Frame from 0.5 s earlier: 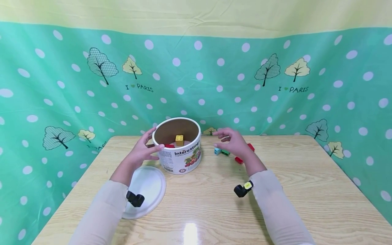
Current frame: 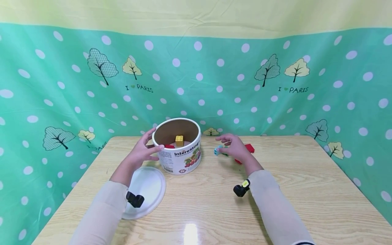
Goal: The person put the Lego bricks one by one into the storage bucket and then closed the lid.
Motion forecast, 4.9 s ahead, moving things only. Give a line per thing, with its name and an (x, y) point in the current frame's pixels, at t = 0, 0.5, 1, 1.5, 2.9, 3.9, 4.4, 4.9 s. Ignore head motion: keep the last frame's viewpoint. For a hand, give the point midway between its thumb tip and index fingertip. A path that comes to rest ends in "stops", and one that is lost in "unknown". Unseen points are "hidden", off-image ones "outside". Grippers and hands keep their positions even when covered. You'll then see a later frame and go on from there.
light blue Lego brick: (217, 152) (218, 150) (218, 150) (219, 150) (214, 132) (196, 121) (183, 123) hidden
right hand: (215, 145) (215, 149) (216, 150) (217, 149) (213, 132) (195, 120) (184, 120) (184, 124)

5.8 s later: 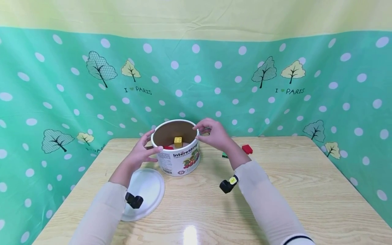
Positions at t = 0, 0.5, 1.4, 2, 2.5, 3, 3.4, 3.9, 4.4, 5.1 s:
red Lego brick: (238, 160) (238, 160) (238, 160) (238, 160) (238, 160) (238, 160) (239, 160) (238, 158) (235, 154) (229, 151)
right hand: (193, 134) (203, 140) (221, 151) (231, 157) (236, 160) (237, 162) (237, 162) (237, 161) (235, 156) (228, 154)

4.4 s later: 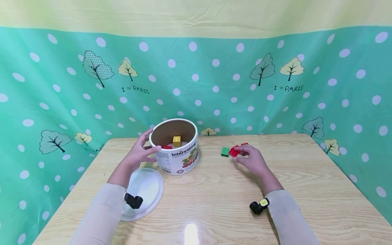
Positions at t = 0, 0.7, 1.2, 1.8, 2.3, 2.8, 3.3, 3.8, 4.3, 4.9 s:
red Lego brick: (234, 152) (228, 150) (221, 152) (211, 150) (202, 141) (193, 134) (184, 128) (176, 129) hidden hidden
right hand: (234, 155) (226, 152) (220, 154) (210, 152) (200, 143) (192, 135) (183, 130) (174, 130) (175, 128) (185, 133)

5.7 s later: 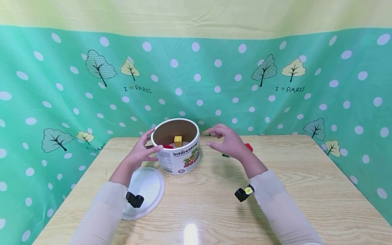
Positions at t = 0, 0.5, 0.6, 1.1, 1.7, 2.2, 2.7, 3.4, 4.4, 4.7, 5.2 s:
right hand: (204, 140) (218, 143) (221, 144) (232, 144) (244, 145) (250, 147) stops

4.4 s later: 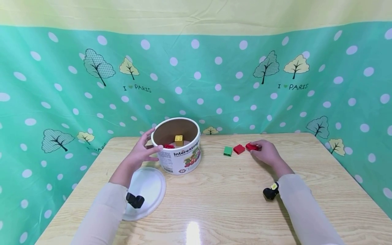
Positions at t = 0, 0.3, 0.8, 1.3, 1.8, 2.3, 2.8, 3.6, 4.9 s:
red Lego brick: (251, 146) (252, 146) (251, 146) (244, 141) (238, 138) (230, 136) (221, 132) (209, 127) (186, 122)
right hand: (250, 149) (251, 148) (250, 148) (244, 144) (237, 142) (230, 139) (220, 135) (208, 129) (184, 122)

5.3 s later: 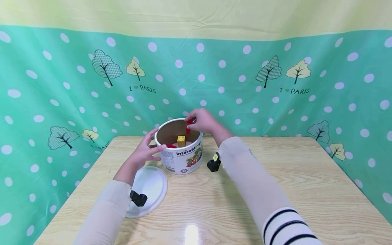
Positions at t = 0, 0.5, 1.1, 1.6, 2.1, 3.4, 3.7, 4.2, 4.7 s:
right hand: (184, 125) (186, 125) (194, 129) (204, 133) (215, 137) (242, 149) (244, 150) (243, 152) (238, 150)

